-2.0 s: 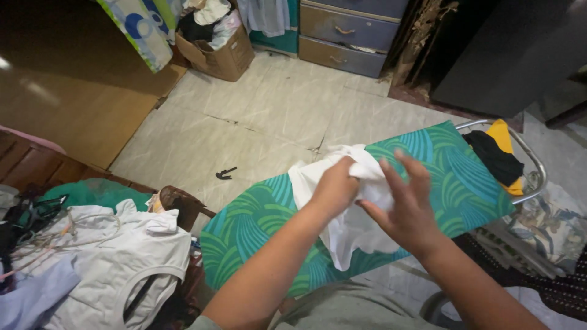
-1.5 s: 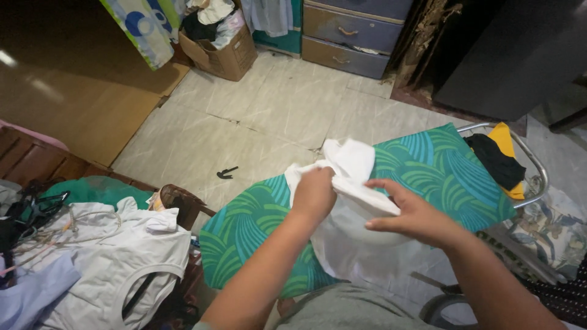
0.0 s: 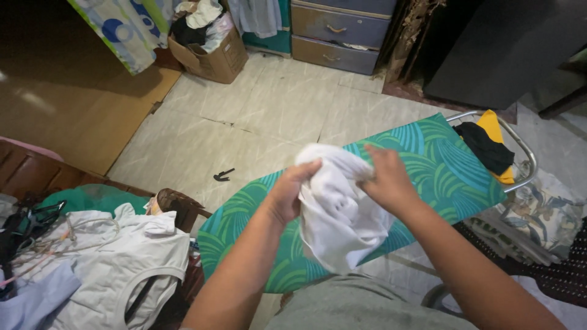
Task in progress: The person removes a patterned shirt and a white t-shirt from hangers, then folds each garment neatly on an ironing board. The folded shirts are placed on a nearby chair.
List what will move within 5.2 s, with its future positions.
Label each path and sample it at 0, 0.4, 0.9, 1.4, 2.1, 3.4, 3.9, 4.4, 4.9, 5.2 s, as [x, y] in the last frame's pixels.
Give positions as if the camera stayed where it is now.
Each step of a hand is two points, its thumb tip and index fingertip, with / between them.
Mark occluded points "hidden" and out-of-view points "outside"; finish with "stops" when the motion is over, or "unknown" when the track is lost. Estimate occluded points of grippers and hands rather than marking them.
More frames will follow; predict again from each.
white t-shirt: [339, 207] [316, 184] [316, 183] [310, 199] [344, 136] [302, 220] [265, 226] [273, 225] [278, 211] [286, 217]
left hand: [321, 165]/[338, 169] [314, 170]/[318, 153] [307, 190]/[309, 172] [296, 159]/[323, 159] [221, 164]/[234, 136] [269, 218]/[278, 213] [234, 221]/[242, 214] [248, 224]/[260, 215] [271, 210]/[283, 208] [282, 210]/[291, 196]
right hand: [358, 180]/[368, 147] [345, 175]/[340, 182] [353, 163]/[339, 162] [332, 194]/[319, 195] [555, 62]/[537, 54] [349, 219]/[352, 216] [300, 238]/[296, 234] [298, 229]/[299, 219] [326, 238]/[318, 233] [307, 210]/[295, 205]

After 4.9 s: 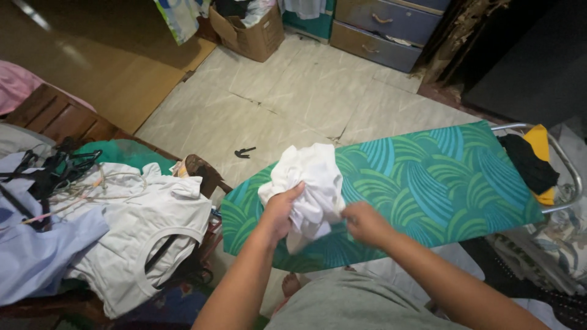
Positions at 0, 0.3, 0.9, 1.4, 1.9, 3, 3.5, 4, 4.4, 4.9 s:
white t-shirt: [307, 188] [317, 193] [331, 194] [306, 194] [319, 183] [392, 136] [376, 147] [365, 172] [405, 154] [396, 75]
left hand: [302, 184]/[312, 185] [318, 183]/[328, 172] [327, 221]/[324, 205] [283, 171]/[302, 164] [302, 156]/[325, 152] [276, 130]/[277, 118] [247, 147]/[253, 140] [337, 133]/[331, 117] [328, 159]/[314, 147] [257, 29]/[252, 25]
right hand: [349, 222]/[342, 216] [337, 191]/[325, 184] [368, 137]/[356, 141] [343, 150]/[344, 148] [332, 174]/[323, 168] unknown

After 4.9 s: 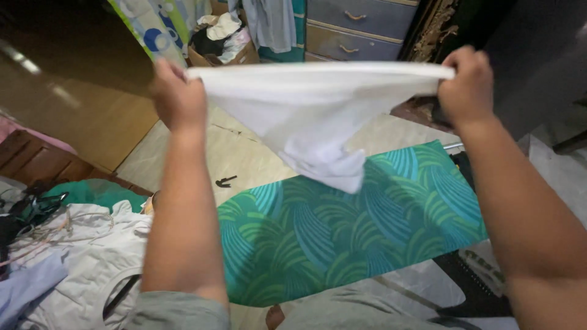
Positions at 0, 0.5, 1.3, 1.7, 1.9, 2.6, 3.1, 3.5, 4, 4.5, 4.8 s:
white t-shirt: [316, 112] [315, 112] [286, 104] [283, 118] [288, 141] [262, 66] [260, 78] [311, 146] [346, 220] [333, 223] [334, 222]
left hand: [188, 80]/[182, 77] [208, 82]/[208, 93] [146, 23]/[149, 29] [144, 87]/[157, 93] [185, 130]/[187, 134] outside outside unknown
right hand: [449, 75]/[446, 66] [422, 53]/[416, 38] outside/[408, 3] [419, 54]/[405, 58] [410, 88]/[396, 83] outside [417, 66]/[411, 67] [448, 205]/[434, 205] [462, 241]/[460, 243] [457, 232]/[456, 237] [454, 226]/[453, 230]

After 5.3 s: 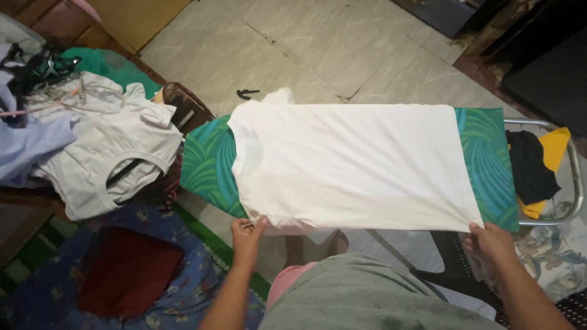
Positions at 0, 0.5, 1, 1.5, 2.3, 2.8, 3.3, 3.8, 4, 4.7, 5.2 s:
white t-shirt: [349, 165] [351, 166] [352, 169] [351, 171] [351, 173] [346, 154] [350, 154] [358, 98] [380, 37] [345, 158] [352, 157]
left hand: [262, 220]/[250, 219] [258, 213]/[248, 212] [245, 227]/[245, 226] [244, 255]/[249, 256] [254, 248]/[254, 246] [227, 157]/[228, 157] [243, 190]/[235, 189] [209, 61]/[203, 74] [184, 24]/[187, 37] [231, 205]/[226, 206] [259, 143]/[257, 138]
right hand: [473, 224]/[469, 226] [474, 223]/[470, 224] [472, 225]/[468, 226] [474, 240]/[474, 236] [478, 226]/[475, 219] [460, 167]/[466, 170] [464, 188]/[465, 192] [540, 91]/[527, 97] outside/[586, 52] [467, 205]/[465, 208] [345, 154]/[344, 150]

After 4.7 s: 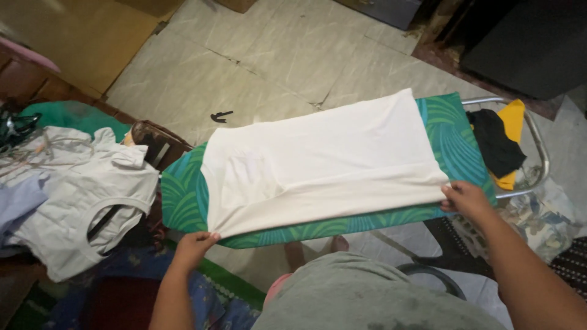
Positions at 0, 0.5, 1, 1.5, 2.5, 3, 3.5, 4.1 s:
left hand: [218, 234]/[214, 236] [234, 167]/[231, 163] [244, 154]/[240, 141] [239, 153]/[236, 144] [242, 209]/[233, 211] [243, 217]/[240, 214] [240, 219]/[239, 195] [233, 220]/[227, 206]
right hand: [444, 187]/[443, 189] [320, 161]/[317, 157] [262, 158]/[265, 151] [271, 158]/[276, 154] [277, 202]/[289, 196] [281, 208]/[273, 200] [279, 209]/[278, 190] [302, 191]/[310, 175]

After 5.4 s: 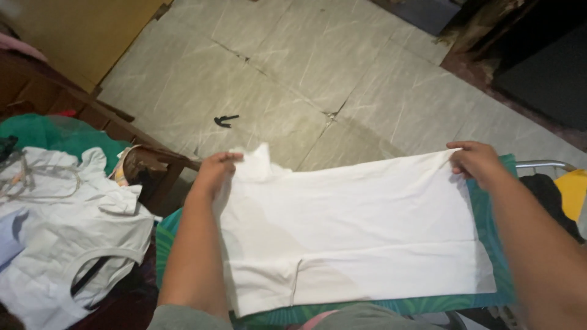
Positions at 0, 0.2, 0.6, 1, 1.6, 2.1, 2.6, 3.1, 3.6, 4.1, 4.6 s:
white t-shirt: [353, 234] [345, 230] [348, 250] [352, 256] [356, 258] [349, 275] [349, 269] [352, 255] [352, 258] stops
left hand: [232, 170]/[239, 157] [224, 164]/[229, 155] [218, 258]/[224, 251] [224, 272]/[230, 265] [238, 244]/[220, 234] [217, 252]/[215, 233] [222, 249]/[221, 232] [231, 245]/[237, 238] [225, 248]/[231, 234] [211, 248]/[200, 227] [225, 267]/[222, 266]
right hand: [451, 161]/[451, 146] [457, 160]/[455, 156] [483, 207]/[478, 199] [488, 238]/[482, 226] [277, 233]/[278, 222] [255, 283]/[260, 272] [264, 250]/[260, 231] [285, 226]/[284, 217] [286, 228]/[285, 215] [287, 242]/[288, 217] [291, 254]/[293, 247]

